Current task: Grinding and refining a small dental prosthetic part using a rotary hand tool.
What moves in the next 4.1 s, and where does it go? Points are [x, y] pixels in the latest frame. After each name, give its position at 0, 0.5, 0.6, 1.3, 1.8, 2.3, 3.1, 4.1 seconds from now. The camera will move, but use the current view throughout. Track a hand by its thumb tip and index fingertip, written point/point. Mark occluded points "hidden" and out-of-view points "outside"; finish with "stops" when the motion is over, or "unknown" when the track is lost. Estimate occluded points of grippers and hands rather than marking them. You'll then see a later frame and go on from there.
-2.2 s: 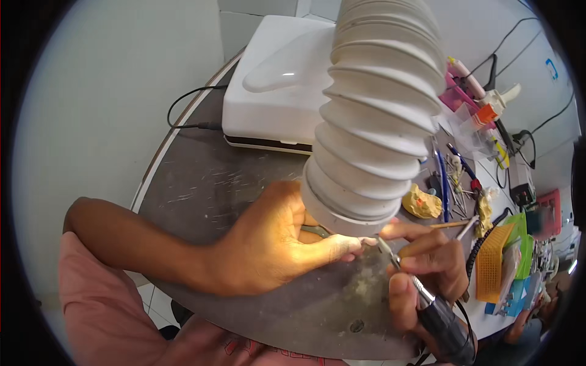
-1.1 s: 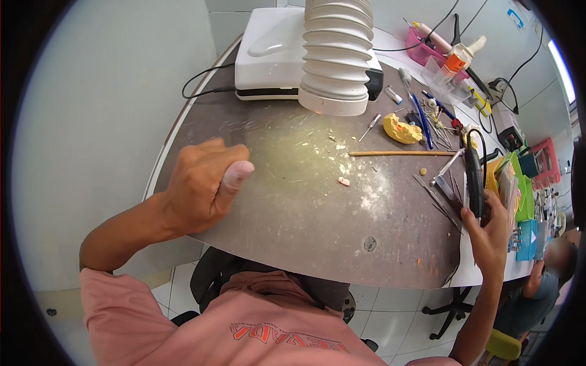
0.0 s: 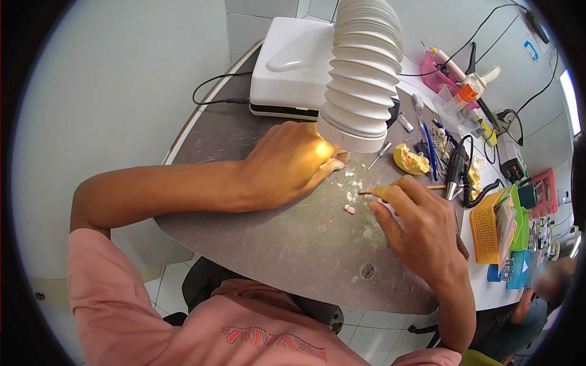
blue toothbrush: [428, 142] [428, 142] [428, 142] [428, 142] [427, 214] [438, 212] [448, 180] hidden
tiny metal post: [345, 165] [371, 189] [371, 187] [371, 165] hidden hidden [369, 171] [363, 178]
left hand: [335, 164]/[332, 154] [363, 193]/[361, 190] [364, 190]/[363, 189] [368, 164]/[364, 175] [366, 173]/[366, 187] [364, 176]/[362, 192] [365, 173]/[361, 189] [356, 182]/[352, 180]
right hand: [379, 207]/[389, 201] [375, 201]/[384, 193] [376, 199]/[384, 192] [449, 133]/[451, 119] [424, 236]/[435, 212] [440, 233]/[450, 208] [458, 199]/[462, 174] [399, 165]/[390, 131]

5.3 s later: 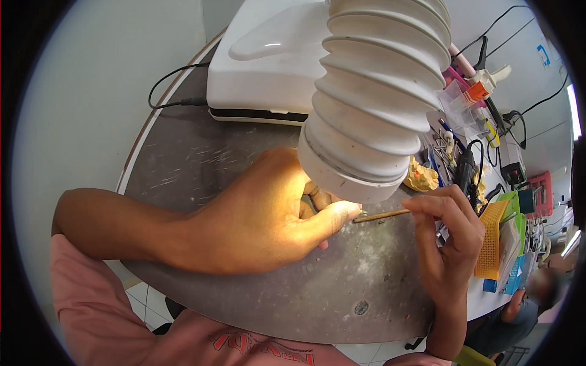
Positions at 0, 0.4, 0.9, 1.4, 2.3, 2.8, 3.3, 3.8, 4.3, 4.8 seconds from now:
black and silver rotary handpiece: [464, 170] [464, 170] [464, 170] [464, 170] [464, 170] [464, 170] [464, 170] [464, 170] [464, 170] [473, 180]
tiny metal post: [363, 211] [362, 217] [375, 241] [375, 240] hidden hidden hidden hidden hidden hidden
small white tooth crown: hidden [373, 243] [393, 242] [381, 239] [377, 243] [376, 246] [382, 248] [365, 235] [362, 224] [364, 240]
left hand: [351, 215]/[349, 201] [344, 217]/[343, 206] [361, 244]/[364, 226] [362, 249]/[363, 216] [353, 248]/[356, 222] [356, 246]/[358, 229] [366, 256]/[368, 225] [352, 244]/[362, 230] [357, 224]/[360, 207] [362, 249]/[365, 233]
right hand: [416, 218]/[415, 203] [389, 256]/[386, 243] [389, 249]/[402, 233] [381, 251]/[385, 231] [375, 251]/[389, 242] [374, 252]/[388, 243] [377, 251]/[389, 238] [372, 244]/[382, 231] [459, 190]/[466, 216] [477, 184]/[468, 204]

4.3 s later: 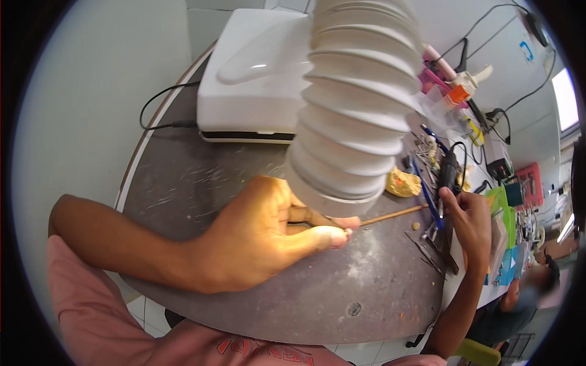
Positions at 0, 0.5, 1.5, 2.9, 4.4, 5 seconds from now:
black and silver rotary handpiece: [448, 176] [456, 179] [405, 313] [387, 309] stops
small white tooth crown: [348, 231] [351, 246] stops
left hand: [343, 232]/[346, 215] [350, 254]/[352, 240] [342, 256]/[350, 240] [343, 258]/[348, 237] [340, 258]/[346, 239] [344, 259]/[349, 242]
right hand: [443, 190]/[453, 214] [461, 182]/[454, 202] [356, 283]/[392, 263] [355, 286]/[377, 263] stops

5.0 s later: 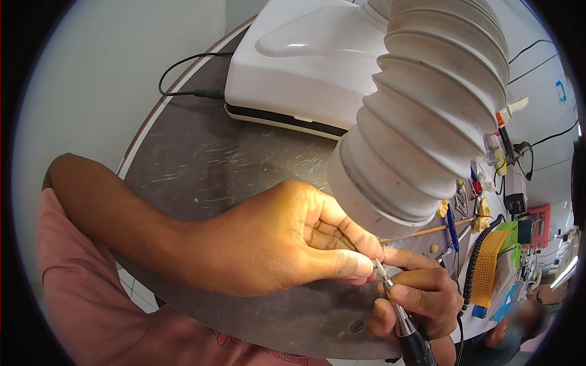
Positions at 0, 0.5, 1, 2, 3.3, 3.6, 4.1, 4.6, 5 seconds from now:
left hand: [363, 277]/[370, 258] [360, 278]/[367, 260] [360, 277]/[367, 256] [368, 269]/[373, 248] [364, 271]/[371, 257] [364, 272]/[371, 257] [367, 271]/[375, 252] [375, 273]/[377, 258] [379, 267]/[378, 256]

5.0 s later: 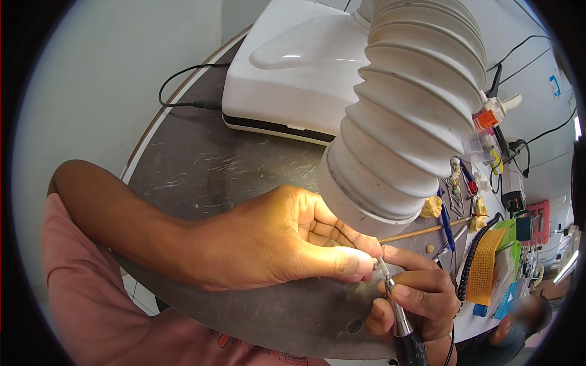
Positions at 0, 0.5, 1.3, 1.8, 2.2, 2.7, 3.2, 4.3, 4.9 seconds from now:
left hand: [371, 266]/[372, 256] [367, 266]/[369, 256] [367, 260]/[370, 253] [367, 264]/[368, 253] [366, 263]/[368, 254] [357, 268]/[364, 250] [363, 266]/[366, 254] [362, 265]/[367, 249] [366, 263]/[371, 252]

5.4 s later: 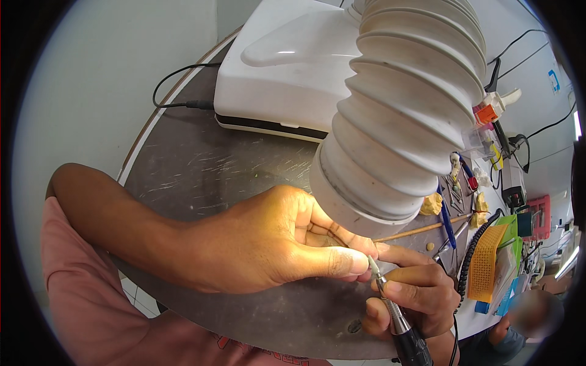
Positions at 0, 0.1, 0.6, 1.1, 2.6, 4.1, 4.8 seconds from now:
black and silver rotary handpiece: [407, 340] [406, 335] [404, 342] [402, 336] [403, 339] [421, 314] [419, 316]
left hand: [364, 266]/[368, 252] [364, 264]/[368, 252] [368, 262]/[370, 256] [365, 262]/[365, 258] [356, 271]/[363, 264] [369, 273]/[372, 252] [369, 270]/[372, 252]
right hand: [353, 304]/[387, 287] [353, 303]/[389, 284] [349, 304]/[386, 286] [347, 304]/[384, 286] [351, 303]/[386, 287] [374, 273]/[410, 261] [368, 274]/[407, 261]

